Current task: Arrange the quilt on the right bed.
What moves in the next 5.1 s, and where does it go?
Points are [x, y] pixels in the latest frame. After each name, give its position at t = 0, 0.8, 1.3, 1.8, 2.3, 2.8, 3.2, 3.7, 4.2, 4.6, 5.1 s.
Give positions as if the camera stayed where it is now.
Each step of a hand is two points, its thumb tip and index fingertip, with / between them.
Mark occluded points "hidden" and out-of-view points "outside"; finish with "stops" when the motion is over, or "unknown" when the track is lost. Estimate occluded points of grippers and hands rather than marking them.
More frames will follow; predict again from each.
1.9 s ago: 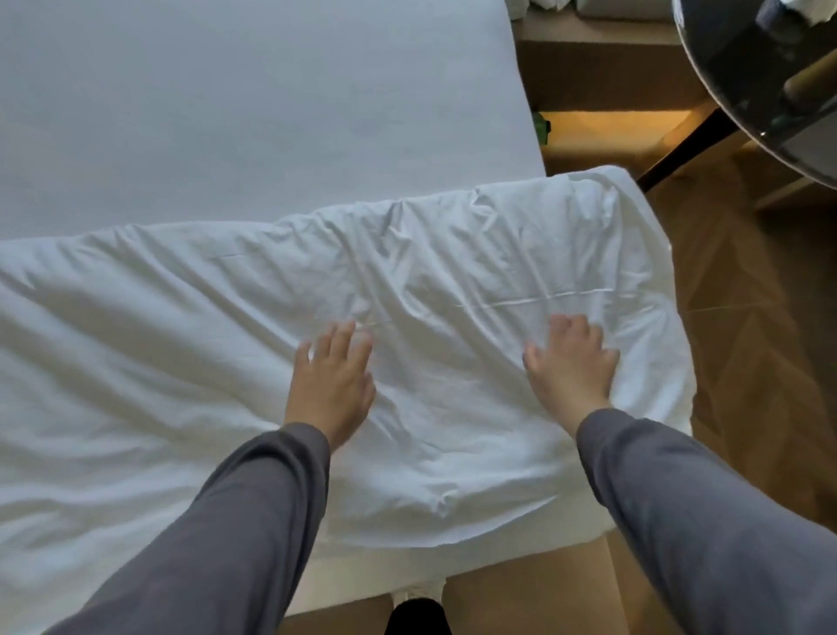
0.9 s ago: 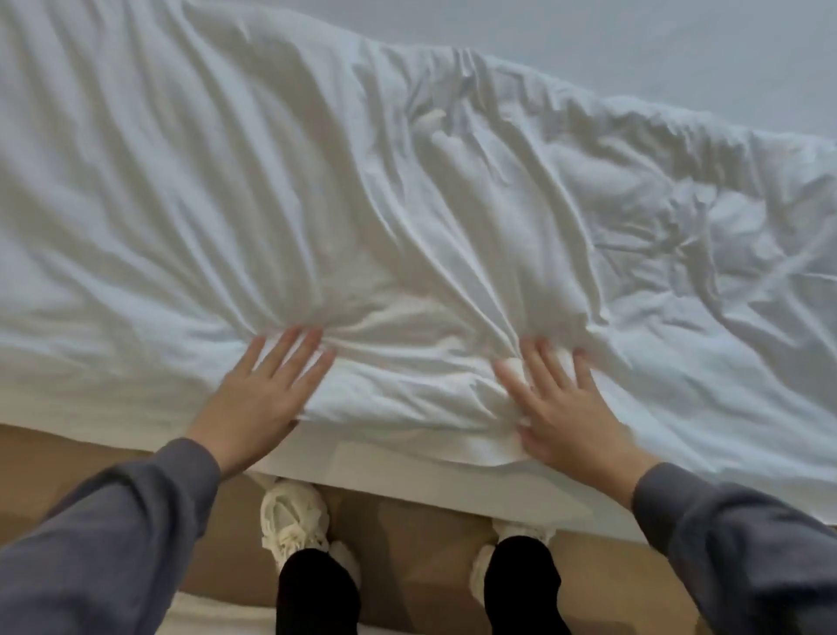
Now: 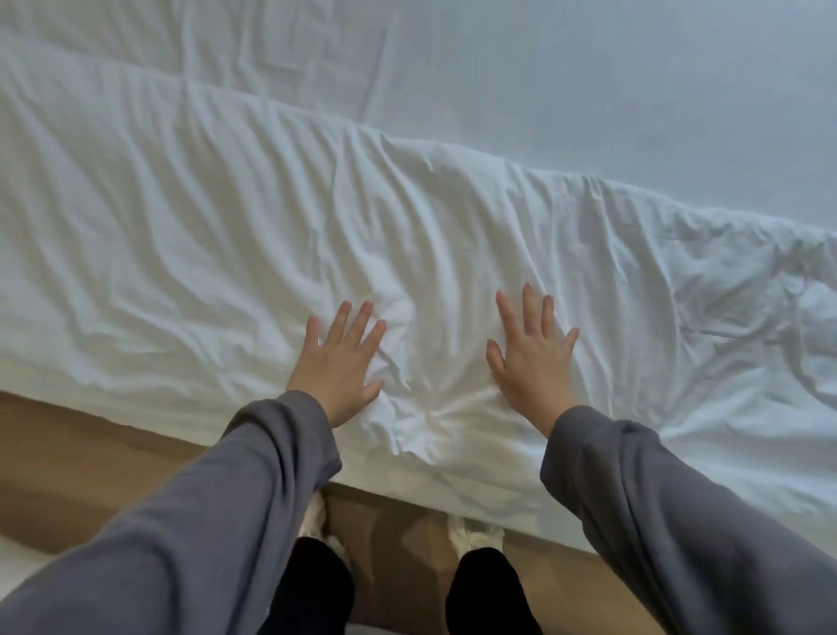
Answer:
white quilt: [445, 314] [131, 227] outside [57, 212] [14, 183] [409, 277] [424, 307] [415, 299] [453, 323] [450, 322] [475, 326]
left hand: [386, 372]/[382, 314] outside outside outside outside [135, 349]/[179, 302] [191, 311]/[233, 270] [191, 239]/[218, 198] [185, 223]/[200, 174] [198, 231]/[198, 186] [201, 307]/[201, 239]
right hand: [492, 341]/[502, 294] outside outside outside outside [317, 217]/[321, 233] [288, 222]/[279, 239] [281, 122]/[335, 165] [358, 188]/[404, 185] [279, 216]/[298, 178] [409, 336]/[447, 292]

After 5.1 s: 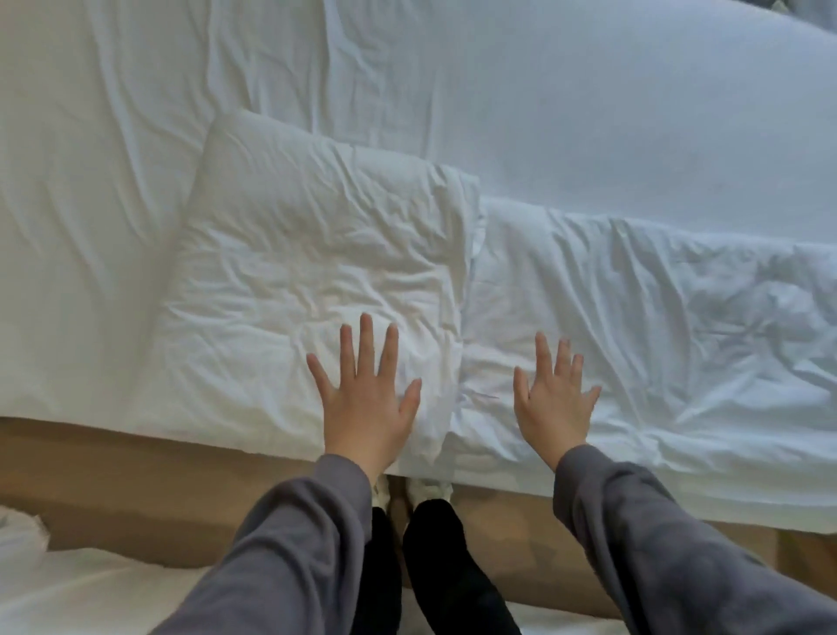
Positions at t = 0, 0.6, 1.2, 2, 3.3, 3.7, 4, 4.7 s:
white quilt: [510, 334] [510, 334] [529, 338] [539, 325] [417, 277] [413, 286] stops
left hand: [414, 375]/[387, 322] [642, 407]/[615, 366] [765, 421]/[759, 378] [812, 386]/[782, 362] [512, 413]/[517, 415] [496, 422]/[486, 414] [550, 457]/[531, 449] [507, 448]/[496, 443]
right hand: [521, 370]/[543, 334] [699, 382]/[718, 352] outside outside [590, 445]/[574, 403] [602, 412]/[596, 374] [603, 448]/[586, 408] [693, 458]/[686, 459]

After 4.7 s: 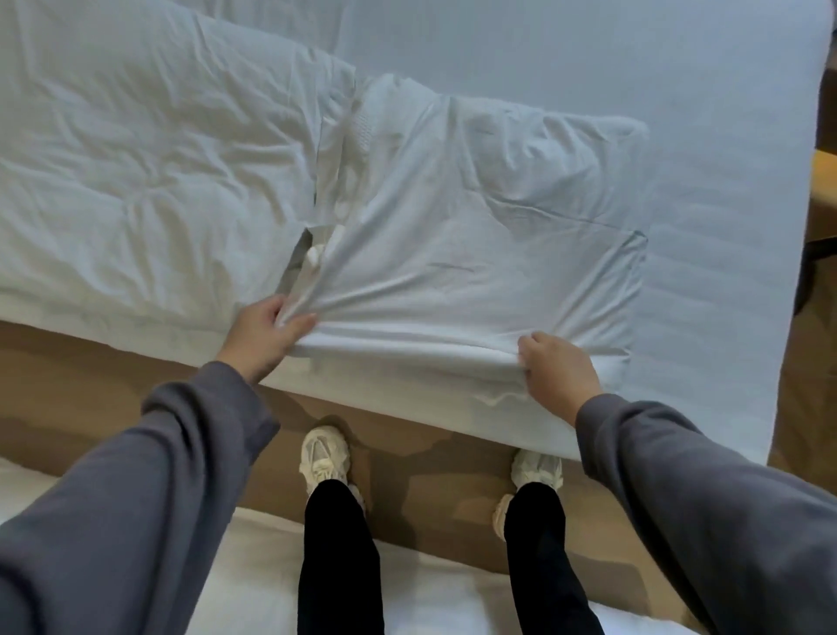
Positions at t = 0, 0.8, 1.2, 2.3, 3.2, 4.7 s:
white quilt: [327, 216] [341, 207] [348, 211] [349, 213] [329, 201] [295, 213]
left hand: [318, 321]/[312, 319] [351, 211]/[342, 221] [396, 111]/[382, 134] [355, 121]/[351, 146] [331, 265]/[332, 271] [283, 358]/[286, 354]
right hand: [538, 364]/[529, 363] [472, 279]/[502, 235] [483, 214]/[503, 175] [485, 174]/[501, 144] [456, 305]/[464, 268] [408, 331]/[419, 304]

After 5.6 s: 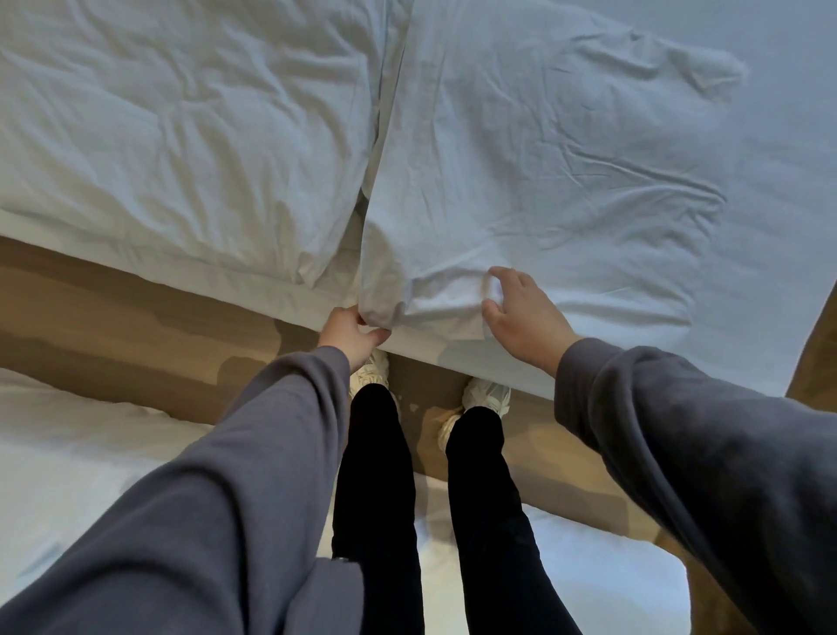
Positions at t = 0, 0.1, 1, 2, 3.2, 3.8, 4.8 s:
white quilt: [373, 157] [373, 161] [374, 157] [428, 154] [385, 148] stops
left hand: [386, 329]/[378, 323] [381, 325]/[382, 326] [314, 287]/[325, 293] [492, 195]/[494, 126] [469, 240]/[469, 191] [226, 223]/[192, 165] [160, 138]/[141, 74]
right hand: [489, 300]/[492, 269] [490, 299]/[494, 268] [491, 303]/[495, 272] [560, 211]/[583, 162] [520, 250]/[529, 210] [361, 227]/[372, 171] [239, 137]/[259, 71]

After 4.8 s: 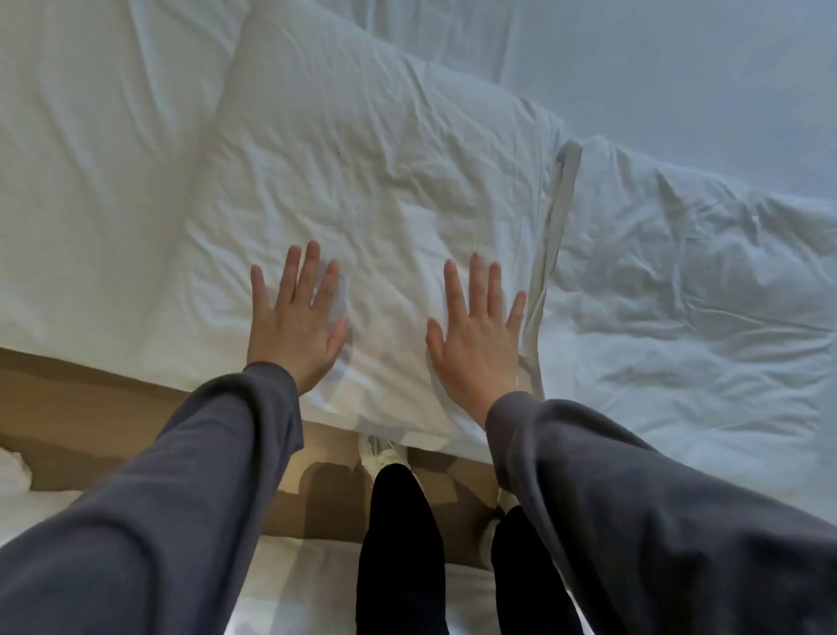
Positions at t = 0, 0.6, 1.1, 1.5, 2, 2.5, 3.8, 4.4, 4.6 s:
white quilt: [523, 288] [500, 282] [452, 267] [781, 304] [716, 350] [803, 357] [450, 259] [547, 303] [584, 312]
left hand: [344, 313]/[330, 256] [235, 185]/[190, 202] [307, 200]/[285, 210] outside [807, 351]/[793, 282] outside/[825, 251] [382, 268]/[365, 228] [667, 329]/[663, 280] [661, 318]/[626, 271]
right hand: [431, 316]/[453, 258] [359, 261]/[378, 211] [387, 179]/[410, 167] outside outside outside [442, 231]/[465, 192] [742, 312]/[781, 292] [769, 333]/[817, 333]

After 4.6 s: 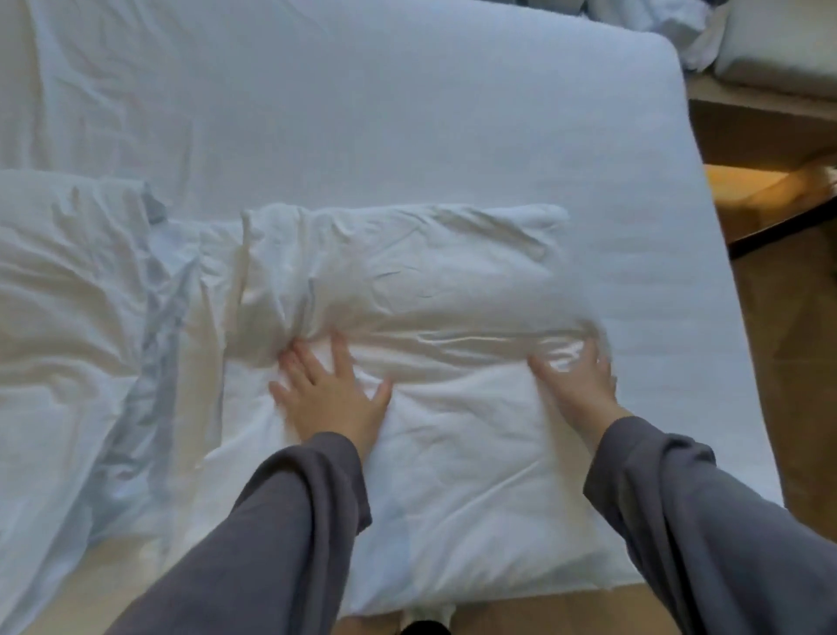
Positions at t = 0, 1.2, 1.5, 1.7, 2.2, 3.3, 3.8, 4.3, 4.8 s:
white quilt: [288, 399] [141, 397] outside outside outside outside outside outside outside
left hand: [388, 377]/[335, 335] [22, 378]/[31, 358] outside outside outside outside outside outside outside
right hand: [526, 355]/[588, 338] [315, 319]/[335, 283] outside outside outside outside/[35, 165] outside outside/[6, 566] outside

